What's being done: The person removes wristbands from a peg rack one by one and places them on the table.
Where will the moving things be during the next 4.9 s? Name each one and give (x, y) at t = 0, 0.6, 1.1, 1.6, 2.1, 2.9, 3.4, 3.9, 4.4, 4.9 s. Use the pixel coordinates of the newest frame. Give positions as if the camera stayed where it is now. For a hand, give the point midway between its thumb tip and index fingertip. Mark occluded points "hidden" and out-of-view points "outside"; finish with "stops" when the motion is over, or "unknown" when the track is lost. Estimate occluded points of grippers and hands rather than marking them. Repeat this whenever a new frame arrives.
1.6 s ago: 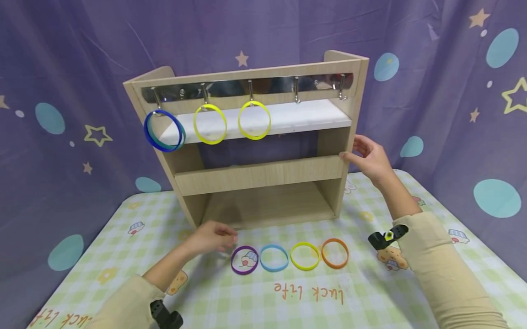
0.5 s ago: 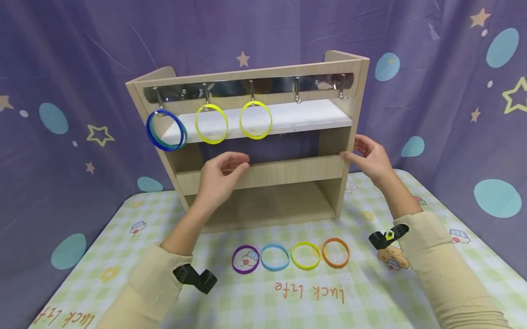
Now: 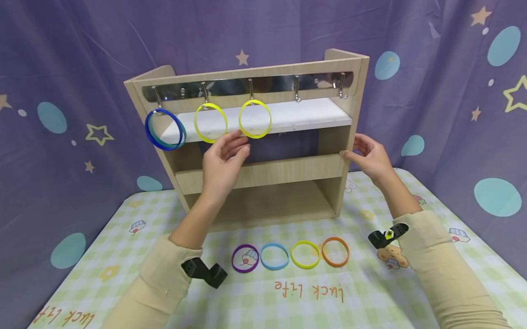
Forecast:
yellow wristband: (255, 119) (261, 119) (260, 119) (257, 121) (252, 133) (245, 172) (233, 195) (224, 213) (219, 234) (216, 247)
left hand: (240, 140) (248, 136) (247, 131) (238, 129) (230, 133) (224, 165) (214, 189) (205, 207) (202, 226) (201, 240)

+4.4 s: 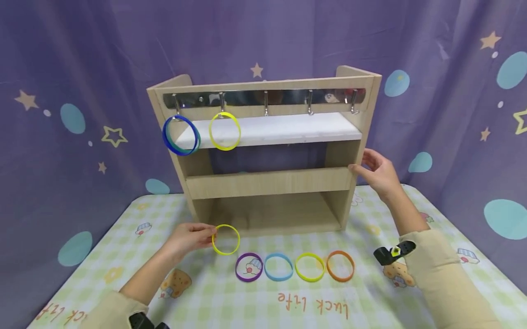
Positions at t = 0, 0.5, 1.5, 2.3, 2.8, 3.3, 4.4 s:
yellow wristband: (226, 239) (223, 252) (220, 264) stops
left hand: (209, 231) (208, 244) (205, 255) (206, 254) (214, 220) (218, 175) (214, 145)

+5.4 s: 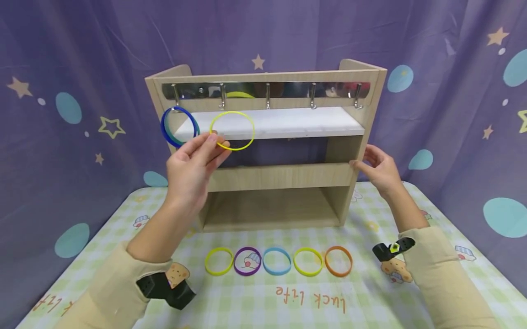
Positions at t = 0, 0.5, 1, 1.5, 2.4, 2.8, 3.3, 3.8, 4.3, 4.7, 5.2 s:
yellow wristband: (233, 131) (226, 154) (215, 170) (205, 186) (192, 217) (193, 234) (190, 253) (189, 262) stops
left hand: (211, 134) (207, 154) (198, 169) (187, 185) (175, 213) (178, 228) (176, 245) (175, 255) (172, 252) (175, 236) (173, 202)

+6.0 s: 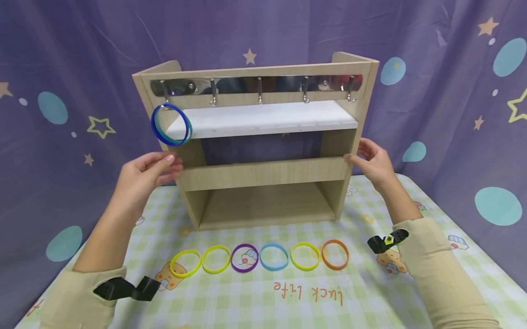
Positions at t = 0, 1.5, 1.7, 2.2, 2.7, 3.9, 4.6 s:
dark blue wristband: (170, 124) (181, 131) (185, 136) (204, 163) (200, 180) (174, 221) (152, 253)
left hand: (169, 157) (161, 134) (166, 138) (184, 157) (181, 173) (159, 213) (138, 247)

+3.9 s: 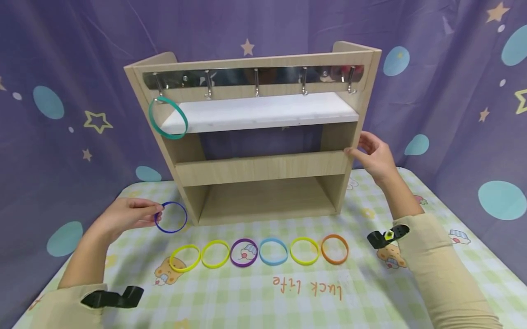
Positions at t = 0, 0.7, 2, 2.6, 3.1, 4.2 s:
dark blue wristband: (171, 218) (150, 249) (153, 262) stops
left hand: (157, 209) (136, 243) (140, 234) (160, 183) (164, 154) (168, 137)

